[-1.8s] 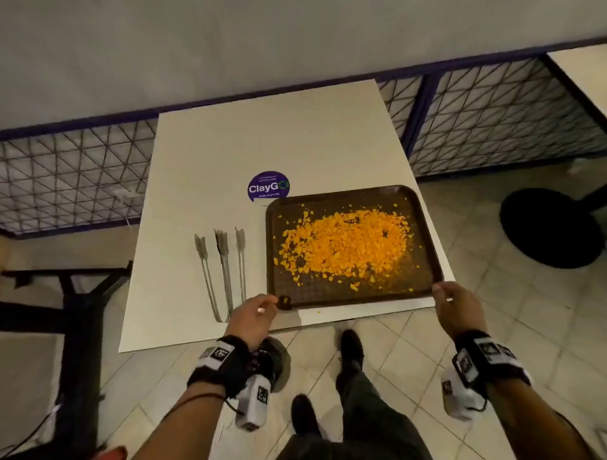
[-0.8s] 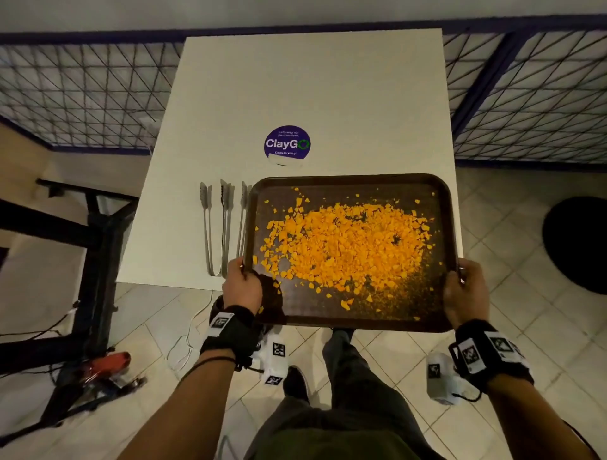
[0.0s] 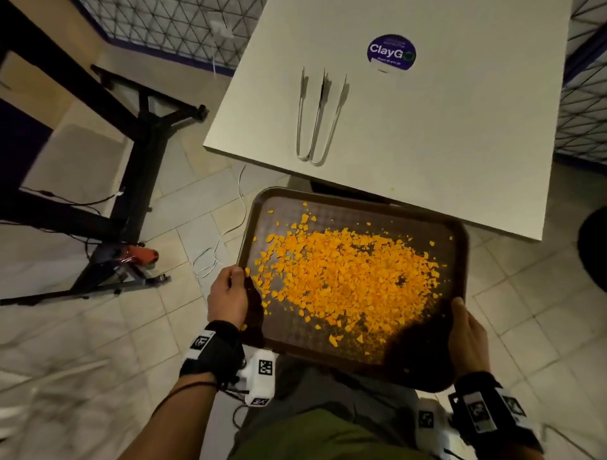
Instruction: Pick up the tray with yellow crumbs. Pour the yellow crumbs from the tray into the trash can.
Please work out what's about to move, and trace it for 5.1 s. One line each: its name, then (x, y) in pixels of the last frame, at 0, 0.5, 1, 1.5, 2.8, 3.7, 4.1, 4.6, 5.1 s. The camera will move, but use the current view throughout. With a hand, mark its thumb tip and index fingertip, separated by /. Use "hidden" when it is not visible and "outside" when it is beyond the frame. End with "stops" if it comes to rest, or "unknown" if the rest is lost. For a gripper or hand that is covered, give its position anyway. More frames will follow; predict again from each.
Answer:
brown plastic tray: (351, 285) (330, 300) (281, 269) (289, 236) (316, 227) (326, 231) stops
yellow crumbs: (346, 278) (326, 292) (268, 261) (280, 231) (310, 230) (317, 231) (315, 235) stops
left hand: (235, 269)/(243, 270) (221, 292)/(229, 293) (191, 260)/(199, 263) (216, 231)/(221, 233) (327, 284)/(336, 265) (325, 281)/(328, 269) (298, 264)/(298, 253) (300, 271)/(300, 257) (328, 281)/(329, 266)
right hand: (457, 298)/(438, 310) (431, 303)/(413, 315) (360, 277)/(353, 293) (345, 246)/(339, 253) (355, 234)/(350, 243) (363, 239)/(357, 247) (362, 241)/(356, 251) (363, 243)/(358, 251) (361, 245)/(354, 255)

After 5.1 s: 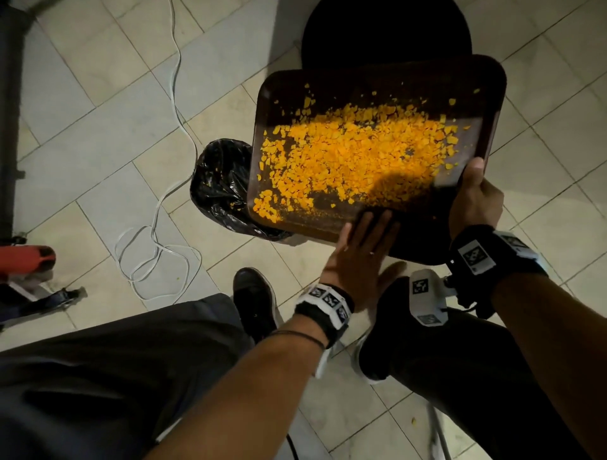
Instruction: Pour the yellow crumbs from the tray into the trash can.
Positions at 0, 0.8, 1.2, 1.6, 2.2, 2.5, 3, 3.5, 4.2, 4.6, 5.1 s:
brown plastic tray: (374, 156) (381, 156) (371, 154) (373, 159) (368, 163) (364, 166) (367, 165) stops
yellow crumbs: (353, 157) (360, 156) (353, 151) (350, 155) (337, 154) (330, 159) (330, 157) (330, 157) (312, 159) stops
left hand: (398, 264)/(388, 228) (435, 277)/(439, 234) (371, 230)/(354, 185) (369, 230)/(366, 197) (364, 220)/(355, 177) (384, 239)/(386, 199) (336, 237)/(318, 201) (434, 225)/(440, 181) (369, 227)/(378, 192) (383, 222)/(372, 181) (433, 228)/(444, 182)
right hand: (480, 159)/(453, 191) (491, 160)/(457, 183) (480, 160)/(453, 190) (483, 162)/(453, 183) (475, 166)/(445, 187) (471, 168)/(441, 187) (470, 172)/(437, 191) (484, 170)/(444, 185) (481, 177)/(444, 190) stops

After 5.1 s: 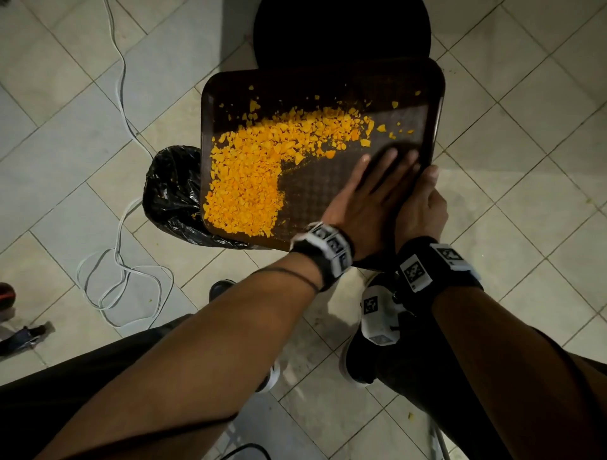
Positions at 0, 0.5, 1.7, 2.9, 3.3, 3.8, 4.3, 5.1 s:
brown plastic tray: (321, 159) (322, 166) (327, 168) (325, 168) (326, 171) (326, 171) (323, 169) (320, 171)
yellow crumbs: (262, 163) (245, 163) (264, 175) (245, 169) (264, 185) (252, 178) (237, 178) (248, 179)
left hand: (400, 223)/(407, 173) (321, 187)/(297, 148) (267, 112)/(239, 91) (359, 166)/(342, 125) (278, 125)/(248, 101) (243, 194)/(218, 179) (335, 189)/(314, 150) (243, 191)/(217, 174)
right hand: (442, 165)/(408, 177) (437, 172)/(398, 190) (434, 172)/(401, 192) (433, 174)/(402, 192) (431, 179)/(396, 198) (432, 179)/(400, 196) (428, 175)/(394, 195) (426, 180)/(392, 198)

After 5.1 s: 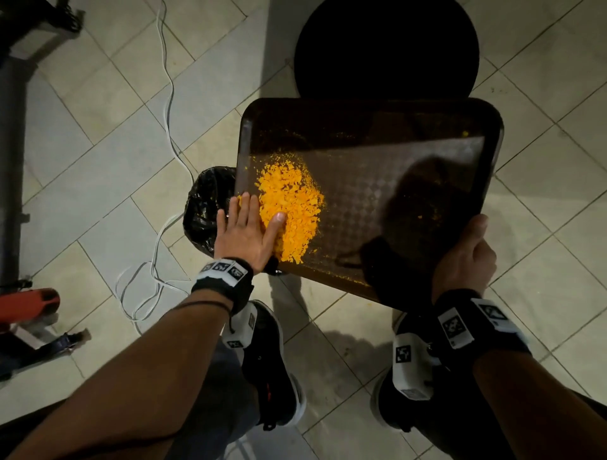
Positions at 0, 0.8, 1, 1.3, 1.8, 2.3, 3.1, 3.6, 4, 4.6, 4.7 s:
brown plastic tray: (363, 199) (366, 195) (367, 190) (368, 186) (362, 186) (364, 183) (362, 186) (370, 172) (379, 157) (376, 147) (378, 147)
yellow crumbs: (287, 205) (288, 204) (291, 202) (292, 200) (251, 205) (281, 204) (255, 221) (258, 214) (257, 205) (262, 202) (266, 199)
left hand: (280, 215)/(254, 196) (270, 224)/(252, 204) (276, 188)/(257, 166) (312, 181)/(286, 154) (321, 154)/(294, 126) (308, 188)/(278, 162) (339, 238)/(312, 202) (335, 257)/(314, 219) (341, 262)/(321, 222) (269, 226)/(269, 219) (263, 198)/(260, 188)
right hand: (488, 215)/(444, 231) (488, 209)/(447, 222) (490, 205)/(448, 220) (490, 201)/(450, 218) (486, 202)/(449, 213) (486, 202)/(447, 215) (487, 196)/(443, 215) (501, 186)/(453, 209) (509, 176)/(462, 204) (514, 162)/(462, 193) (516, 162)/(460, 190)

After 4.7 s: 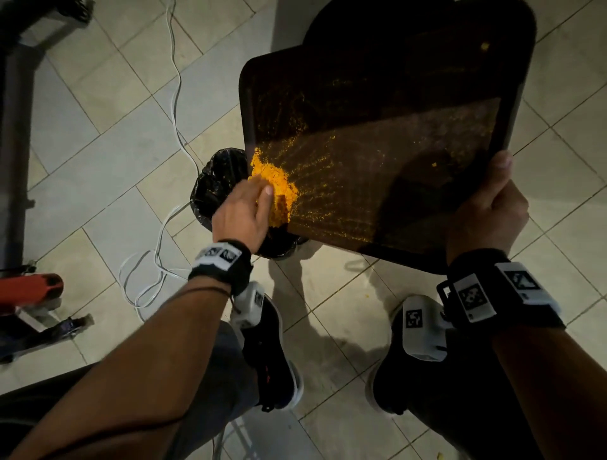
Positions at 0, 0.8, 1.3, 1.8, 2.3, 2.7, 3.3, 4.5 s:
brown plastic tray: (382, 140) (377, 132) (388, 125) (389, 121) (376, 126) (364, 132) (381, 123) (369, 108)
yellow crumbs: (274, 188) (258, 195) (259, 188) (264, 182) (252, 202) (258, 190) (267, 172) (246, 208)
left hand: (270, 187)/(267, 178) (319, 201)/(292, 171) (309, 215)/(289, 186) (287, 223)/(271, 200) (317, 185)/(285, 163) (282, 179)/(265, 162) (285, 190)/(270, 179) (278, 205)/(262, 181)
right hand: (509, 156)/(458, 183) (501, 150)/(458, 184) (511, 150)/(469, 194) (519, 136)/(481, 183) (500, 143)/(460, 186) (491, 149)/(458, 189) (505, 144)/(467, 183) (529, 113)/(494, 168)

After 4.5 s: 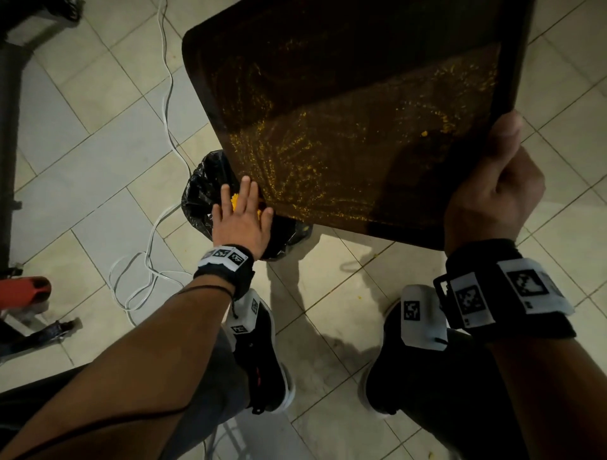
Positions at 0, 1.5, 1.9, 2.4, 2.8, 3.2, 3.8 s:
brown plastic tray: (356, 112) (362, 123) (353, 143) (349, 136) (360, 119) (346, 119) (355, 137)
left hand: (270, 207)/(254, 183) (367, 133)/(329, 88) (288, 169)/(256, 155) (355, 157)/(318, 119) (300, 193)/(265, 174) (320, 188)/(292, 154) (269, 136)/(240, 124)
right hand: (509, 118)/(477, 172) (500, 125)/(465, 165) (484, 127)/(457, 186) (487, 138)/(446, 169) (511, 127)/(462, 181) (493, 124)/(456, 165) (492, 127)/(469, 190)

